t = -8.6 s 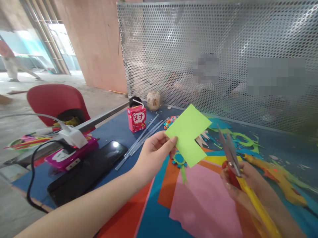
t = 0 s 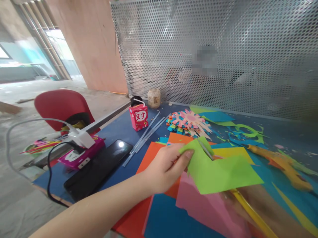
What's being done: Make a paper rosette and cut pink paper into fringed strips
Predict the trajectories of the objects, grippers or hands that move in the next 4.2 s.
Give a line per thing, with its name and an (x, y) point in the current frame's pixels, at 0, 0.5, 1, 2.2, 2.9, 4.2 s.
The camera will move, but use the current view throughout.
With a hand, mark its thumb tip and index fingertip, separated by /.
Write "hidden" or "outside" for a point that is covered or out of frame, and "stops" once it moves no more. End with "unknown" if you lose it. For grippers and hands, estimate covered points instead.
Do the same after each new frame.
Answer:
yellow-handled scissors: hidden hidden (229, 179) (228, 166) (236, 161) (225, 170)
light green paper sheet: (218, 171) (226, 182) (220, 203) (213, 229) (225, 200) (240, 212)
left hand: (191, 150)/(188, 168) (198, 158)/(193, 176) (203, 177)/(193, 187) (210, 202)/(224, 167) (210, 175)/(218, 155) (205, 187)/(203, 188)

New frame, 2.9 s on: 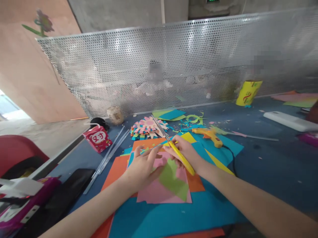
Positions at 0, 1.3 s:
yellow-handled scissors: (174, 147) (170, 157)
left hand: (163, 166)/(164, 149) (149, 177)/(149, 178)
right hand: (163, 148)/(172, 147) (159, 156)/(169, 152)

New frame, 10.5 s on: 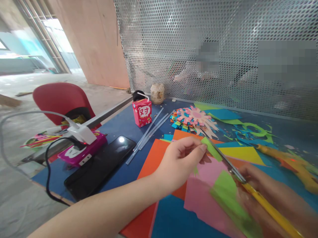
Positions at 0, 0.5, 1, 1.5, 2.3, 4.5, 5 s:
yellow-handled scissors: hidden hidden (247, 165) (255, 189) (256, 189) (253, 193) (253, 192)
small light green paper piece: (212, 149) (214, 152) (212, 149) (223, 169) (213, 155) (205, 142) (204, 141)
left hand: (206, 145)/(209, 158) (209, 149)/(210, 160) (207, 146)/(207, 156) (222, 172)/(217, 176) (219, 159)/(215, 165) (207, 145)/(208, 153) (207, 145)/(208, 153)

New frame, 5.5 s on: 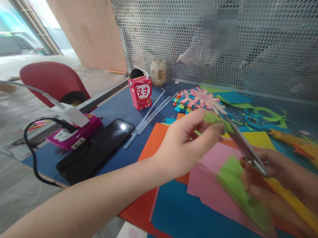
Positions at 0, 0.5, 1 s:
left hand: (221, 126)/(221, 136) (225, 123)/(220, 134) (218, 120)/(217, 132)

